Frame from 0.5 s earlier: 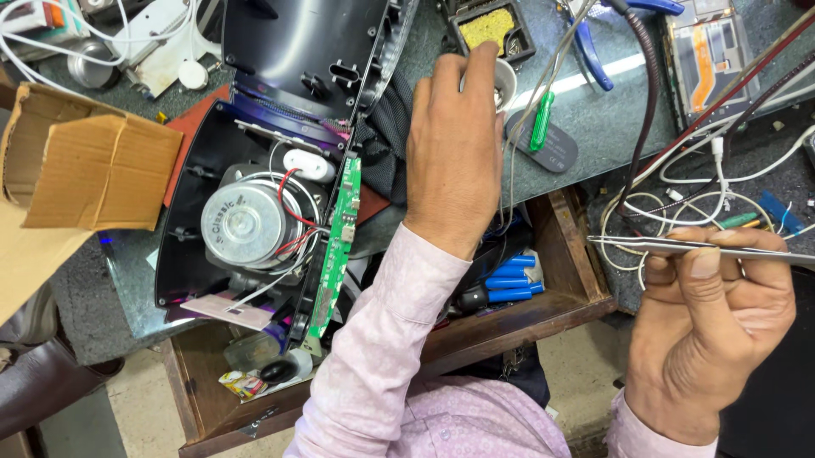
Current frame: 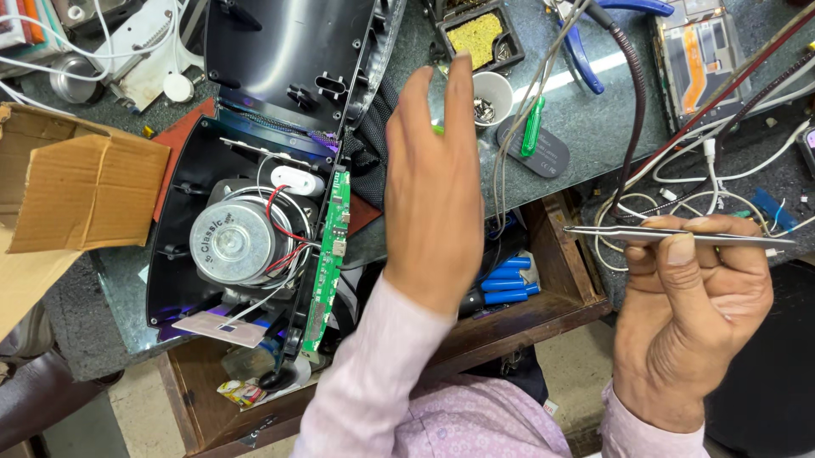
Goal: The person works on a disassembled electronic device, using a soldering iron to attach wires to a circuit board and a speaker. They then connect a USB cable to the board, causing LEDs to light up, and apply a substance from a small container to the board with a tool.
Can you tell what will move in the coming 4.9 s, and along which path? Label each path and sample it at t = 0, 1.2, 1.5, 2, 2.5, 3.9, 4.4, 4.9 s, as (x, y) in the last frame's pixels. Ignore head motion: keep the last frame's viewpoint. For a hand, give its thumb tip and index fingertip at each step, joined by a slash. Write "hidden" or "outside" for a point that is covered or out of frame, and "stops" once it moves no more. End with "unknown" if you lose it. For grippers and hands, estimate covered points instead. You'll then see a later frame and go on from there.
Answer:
metal tweezers: (679, 235) (385, 457) (261, 453) (292, 320) (314, 225) (349, 211) (352, 209) (387, 238)
round silver speaker driver: (236, 240) (236, 240) (236, 240) (236, 240) (236, 240) (217, 222) (218, 222) (199, 211)
left hand: (460, 155)/(460, 57) outside/(273, 439) outside/(210, 443) (120, 423)/(102, 411) (154, 276)/(137, 270) (191, 240)/(133, 144) (201, 247)/(147, 150) (168, 257)/(102, 156)
right hand: (674, 243)/(689, 245) outside/(318, 434) outside/(223, 444) (158, 398)/(168, 380) (277, 295)/(266, 282) (324, 197)/(319, 179) (321, 192)/(321, 175) (350, 214)/(353, 204)

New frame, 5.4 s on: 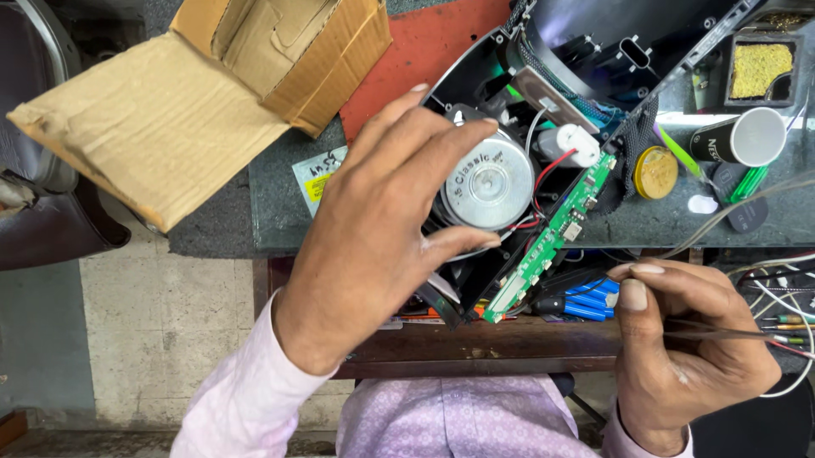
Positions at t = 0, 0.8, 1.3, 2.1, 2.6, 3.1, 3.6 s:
metal tweezers: (700, 333) (698, 410) (617, 305) (551, 198) (553, 203) (503, 208) (505, 198)
round silver speaker driver: (484, 179) (470, 221) (455, 206) (461, 191) (466, 193) (444, 197) (452, 188)
left hand: (493, 248)/(491, 121) (467, 281)/(455, 182) (344, 238)/(357, 163) (318, 230)/(329, 153) (323, 236)/(335, 161) (349, 230)/(348, 152) (361, 204)/(375, 140)
right hand: (634, 277)/(647, 279) (629, 345)/(642, 348) (530, 275)/(570, 222) (453, 221)/(503, 145) (458, 230)/(505, 150) (431, 237)/(475, 154) (439, 229)/(486, 134)

